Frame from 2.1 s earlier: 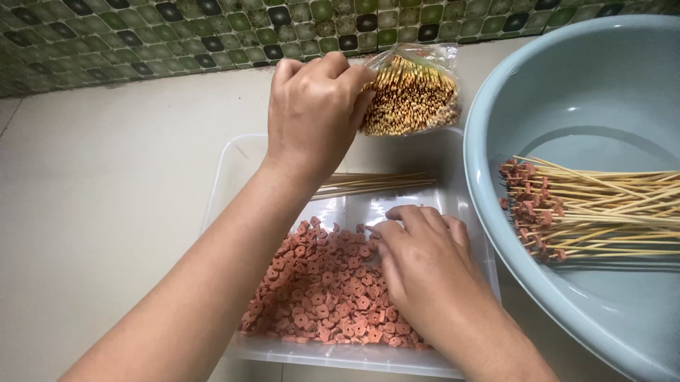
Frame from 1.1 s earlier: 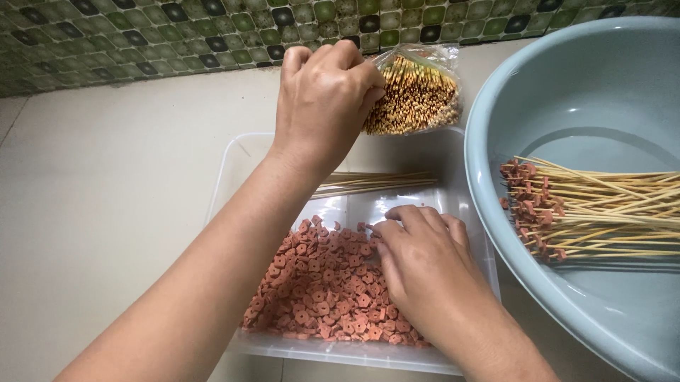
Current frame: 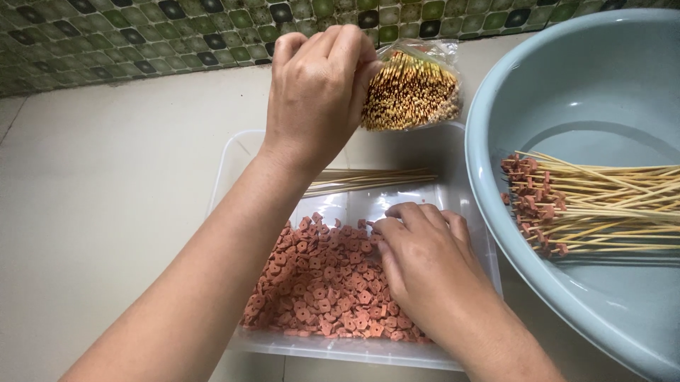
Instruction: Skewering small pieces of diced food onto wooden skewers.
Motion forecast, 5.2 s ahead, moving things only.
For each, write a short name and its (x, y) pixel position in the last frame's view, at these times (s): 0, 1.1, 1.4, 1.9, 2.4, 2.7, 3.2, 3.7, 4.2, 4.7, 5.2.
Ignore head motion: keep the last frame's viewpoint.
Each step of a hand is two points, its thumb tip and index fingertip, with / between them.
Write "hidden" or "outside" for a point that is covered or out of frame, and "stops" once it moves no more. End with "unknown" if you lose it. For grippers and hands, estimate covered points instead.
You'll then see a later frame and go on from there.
wooden skewer: hidden (340, 31) (345, 140) (359, 170) (351, 182) (348, 182) (346, 188) (344, 188) stops
left hand: (371, 60)/(363, 63) outside/(253, 51) (280, 56)/(289, 63) (323, 183)/(342, 187) (421, 323)/(415, 286) (412, 332)/(404, 318) (389, 331)/(383, 312) (395, 327)/(377, 316) (393, 327)/(383, 315) (378, 317)/(382, 304) (374, 297)/(383, 296)
right hand: (383, 249)/(375, 233) (382, 240)/(368, 209) (406, 228)/(412, 160) (394, 223)/(383, 188) (390, 227)/(373, 194) (389, 228)/(374, 195) (387, 233)/(371, 200) stops

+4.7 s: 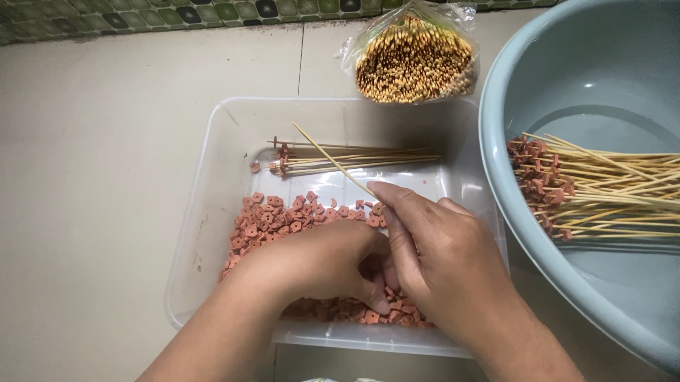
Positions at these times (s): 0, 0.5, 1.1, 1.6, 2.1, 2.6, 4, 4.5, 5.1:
wooden skewer: (344, 172) (345, 170) (357, 170) (356, 176) (358, 177) (359, 175) (359, 157) hidden hidden
left hand: (380, 307)/(384, 294) (375, 285)/(384, 284) (333, 145)/(322, 125) (316, 132)/(292, 114) (315, 135)/(302, 115) (298, 161)/(332, 133) (287, 164)/(303, 153) (365, 116)/(344, 128) (400, 105)/(373, 103)
right hand: (388, 220)/(372, 188) (390, 219)/(375, 186) (407, 231)/(368, 172) (410, 237)/(365, 178) (408, 236)/(366, 181) (411, 236)/(370, 179) (393, 226)/(376, 196) (394, 228)/(374, 198) (388, 231)/(370, 209)

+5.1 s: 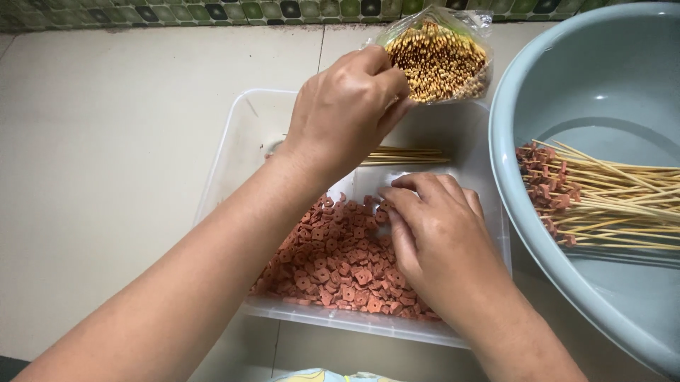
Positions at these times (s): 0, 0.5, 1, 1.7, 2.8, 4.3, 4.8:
left hand: (413, 100)/(388, 97) (398, 84)/(383, 98) (391, 86)/(379, 99) (405, 61)/(402, 67) (273, 85)/(274, 94) (375, 294)/(370, 298) (384, 306)/(387, 303)
right hand: (394, 220)/(379, 198) (396, 217)/(381, 195) (397, 220)/(380, 195) (395, 215)/(385, 178) (381, 221)/(366, 179) (397, 213)/(383, 182) (400, 213)/(383, 180)

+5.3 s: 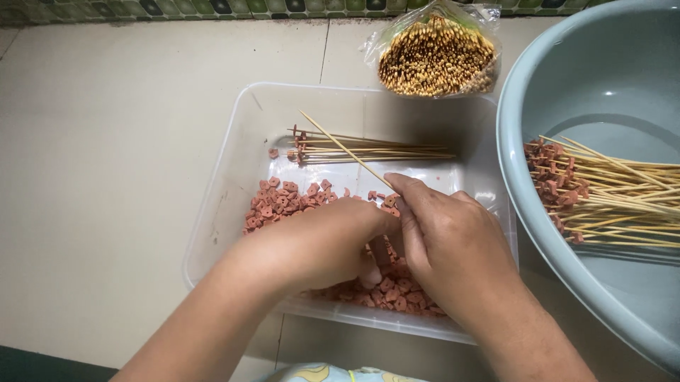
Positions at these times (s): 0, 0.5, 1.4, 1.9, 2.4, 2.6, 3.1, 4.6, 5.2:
wooden skewer: (357, 159) (357, 160) (353, 162) (353, 162) (354, 162) (353, 163) (360, 158) (364, 169) (364, 172)
left hand: (349, 264)/(382, 273) (349, 277)/(387, 249) (344, 290)/(344, 266) (331, 258)/(345, 260) (331, 258)/(351, 261) (327, 264)/(354, 261) (357, 177)/(361, 169) (308, 124)/(295, 111) (312, 128)/(299, 116)
right hand: (410, 213)/(392, 178) (407, 212)/(391, 179) (405, 213)/(389, 182) (407, 213)/(389, 182) (407, 213)/(389, 182) (406, 213)/(388, 183) (399, 214)/(383, 170) (408, 222)/(375, 172) (409, 225)/(375, 175)

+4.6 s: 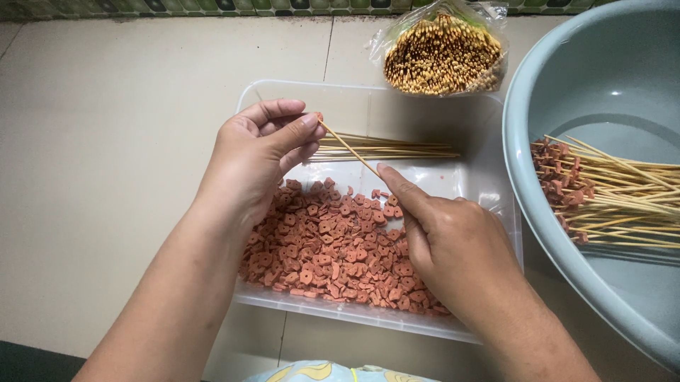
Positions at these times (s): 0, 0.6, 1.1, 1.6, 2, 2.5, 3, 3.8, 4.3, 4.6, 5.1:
wooden skewer: (368, 166) (368, 168) (370, 171) (370, 176) (378, 171) (375, 153) hidden hidden hidden hidden hidden
wooden skewer: hidden hidden hidden hidden hidden hidden hidden hidden (331, 130) (372, 154) (373, 157)
left hand: (313, 120)/(299, 107) (317, 124)/(303, 112) (325, 132)/(329, 127) (351, 141)/(331, 110) (340, 165)/(358, 166) (340, 142)/(349, 140) (434, 42)/(422, 32) (420, 33)/(423, 34) (264, 47)/(293, 60) (312, 111)/(341, 106) (395, 273)/(388, 259)
right hand: (411, 219)/(379, 169) (413, 222)/(379, 172) (413, 221)/(379, 172) (410, 220)/(387, 182) (415, 215)/(398, 177) (419, 204)/(397, 177) (414, 207)/(396, 180) (417, 209)/(401, 173) (411, 201)/(415, 139) (416, 207)/(397, 166) (417, 210)/(398, 169)

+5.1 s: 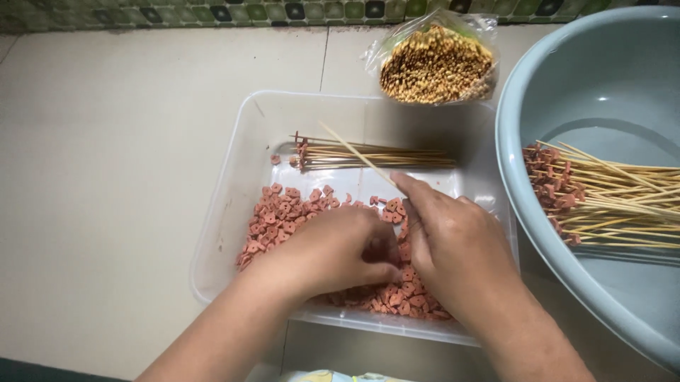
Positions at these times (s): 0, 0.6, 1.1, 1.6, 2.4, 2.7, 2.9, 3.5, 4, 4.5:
wooden skewer: (372, 166) (365, 184) (366, 186) (360, 186) (363, 176) (364, 177) (365, 179) (369, 178) (371, 184) (375, 144)
left hand: (396, 279)/(388, 265) (403, 302)/(387, 276) (387, 299)/(389, 279) (378, 280)/(386, 276) (325, 150)/(336, 142) (312, 136)/(311, 123) (307, 133)/(291, 115) (327, 154)/(329, 133) (358, 188)/(366, 186) (300, 152)/(323, 150)
right hand: (415, 217)/(396, 176) (416, 225)/(385, 185) (413, 221)/(386, 187) (409, 222)/(382, 188) (425, 235)/(372, 179) (409, 225)/(373, 177) (409, 226)/(373, 181) (419, 228)/(381, 182) (410, 220)/(383, 184) (422, 205)/(400, 163)

